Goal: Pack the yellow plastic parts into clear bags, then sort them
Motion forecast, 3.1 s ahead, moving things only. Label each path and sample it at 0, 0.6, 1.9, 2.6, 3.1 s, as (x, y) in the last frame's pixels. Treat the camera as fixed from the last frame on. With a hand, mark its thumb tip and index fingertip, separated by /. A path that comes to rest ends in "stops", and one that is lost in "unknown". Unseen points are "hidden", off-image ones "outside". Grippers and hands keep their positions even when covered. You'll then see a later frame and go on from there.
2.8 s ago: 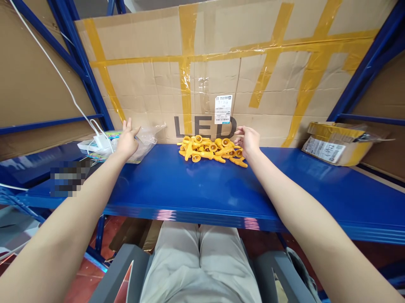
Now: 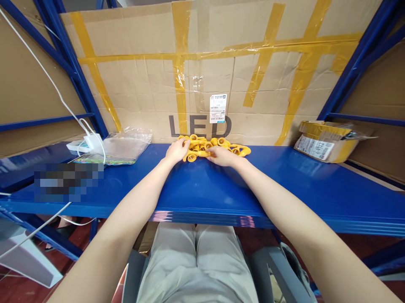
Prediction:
left hand: (188, 141)/(188, 142) (185, 134)/(185, 135) (190, 136)/(192, 122) (193, 144)/(194, 136) (192, 145)/(193, 136)
right hand: (209, 158)/(205, 151) (209, 151)/(205, 145) (207, 143)/(205, 137) (208, 143)/(206, 138) (211, 144)/(209, 140)

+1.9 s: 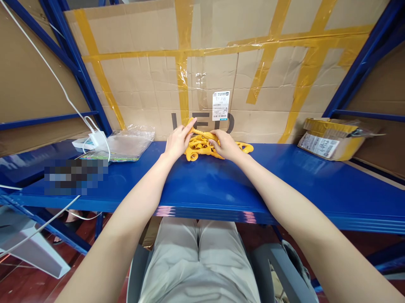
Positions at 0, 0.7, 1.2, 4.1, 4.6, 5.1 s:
yellow T-shaped plastic handle: (198, 132) (193, 137) (193, 138) (162, 141) hidden hidden
yellow plastic cone cap: (211, 136) (212, 136) (215, 138) (215, 135) (215, 135) (232, 128)
left hand: (193, 133)/(195, 119) (196, 141)/(197, 133) (195, 142)/(196, 134) (164, 150)/(165, 145) unknown
right hand: (209, 140)/(207, 135) (211, 140)/(209, 135) (214, 141)/(212, 137) (211, 142)/(211, 138) (210, 142)/(210, 138) (228, 129)/(231, 129)

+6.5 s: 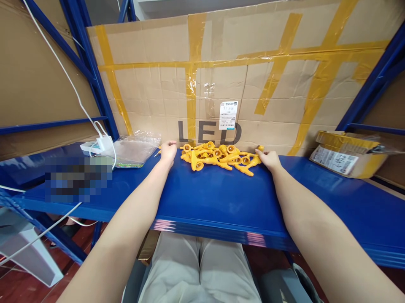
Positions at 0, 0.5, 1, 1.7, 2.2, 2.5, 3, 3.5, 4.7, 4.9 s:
yellow plastic cone cap: hidden hidden hidden (216, 139) (219, 146) (217, 150) (216, 150) stops
left hand: (174, 148)/(177, 142) (183, 143)/(190, 139) (216, 154)/(214, 146) (212, 148)/(211, 145) (205, 150)/(208, 150) (205, 151)/(208, 150) (200, 151)/(204, 144) stops
right hand: (255, 152)/(260, 158) (255, 145)/(260, 148) (247, 113)/(249, 123) (217, 114)/(217, 128) (222, 141)/(219, 142) (215, 153)/(214, 150) (213, 153)/(214, 150) (214, 152)/(215, 150) (216, 151)/(214, 145) (218, 150)/(217, 147)

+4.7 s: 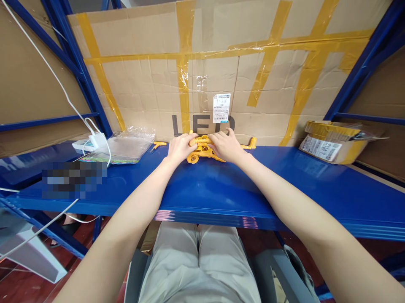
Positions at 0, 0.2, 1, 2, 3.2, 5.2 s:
yellow T-shaped plastic handle: (194, 141) (194, 140) (192, 139) (173, 128) (158, 134) hidden
yellow plastic cone cap: (209, 141) (209, 140) (209, 141) (236, 133) (263, 144) (254, 142)
left hand: (195, 144)/(197, 136) (195, 144)/(198, 136) (193, 143)/(196, 137) (178, 135)/(178, 127) (167, 144)/(165, 134) unknown
right hand: (210, 144)/(208, 138) (212, 143)/(211, 140) (209, 145)/(209, 141) (234, 134)/(235, 133) (259, 153)/(257, 149) (255, 150)/(255, 144)

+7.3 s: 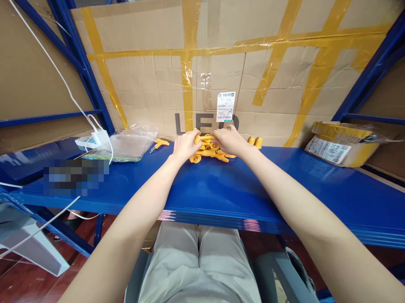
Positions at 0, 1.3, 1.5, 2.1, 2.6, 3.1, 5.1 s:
yellow T-shaped plastic handle: (197, 138) (196, 139) (196, 139) (195, 137) (176, 133) (165, 136) (166, 139)
yellow plastic cone cap: (213, 137) (213, 138) (213, 138) (213, 138) (235, 129) (268, 147) (261, 142)
left hand: (199, 141)/(200, 135) (198, 143)/(199, 137) (198, 142)/(199, 136) (195, 140)/(197, 135) (177, 140)/(179, 134) (179, 140)/(170, 132) (169, 151)/(171, 143)
right hand: (215, 139)/(213, 138) (213, 142)/(212, 140) (213, 141)/(213, 139) (214, 140)/(213, 138) (231, 130)/(232, 128) (265, 146)/(270, 145) (260, 152)/(259, 148)

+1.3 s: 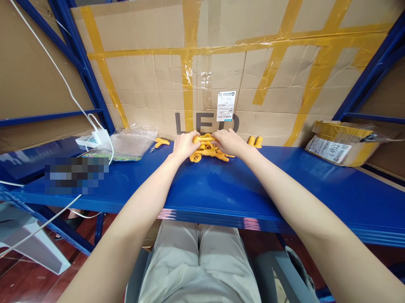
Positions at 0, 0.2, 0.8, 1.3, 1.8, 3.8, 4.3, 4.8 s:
yellow T-shaped plastic handle: (196, 138) (196, 138) (195, 136) (176, 132) (165, 135) (166, 138) (162, 140) (164, 141)
yellow plastic cone cap: (213, 137) (213, 137) (213, 137) (235, 128) (268, 147) (261, 142) stops
left hand: (198, 142)/(199, 136) (198, 141)/(199, 135) (195, 139)/(198, 135) (177, 139)/(179, 133) (179, 139)/(170, 131) (169, 151)/(171, 142) (161, 150)/(163, 143) unknown
right hand: (213, 141)/(212, 139) (213, 140)/(213, 138) (214, 139)/(213, 138) (231, 129)/(232, 128) (265, 145)/(270, 144) (260, 151)/(259, 147) (246, 145)/(245, 145) (234, 149)/(234, 149)

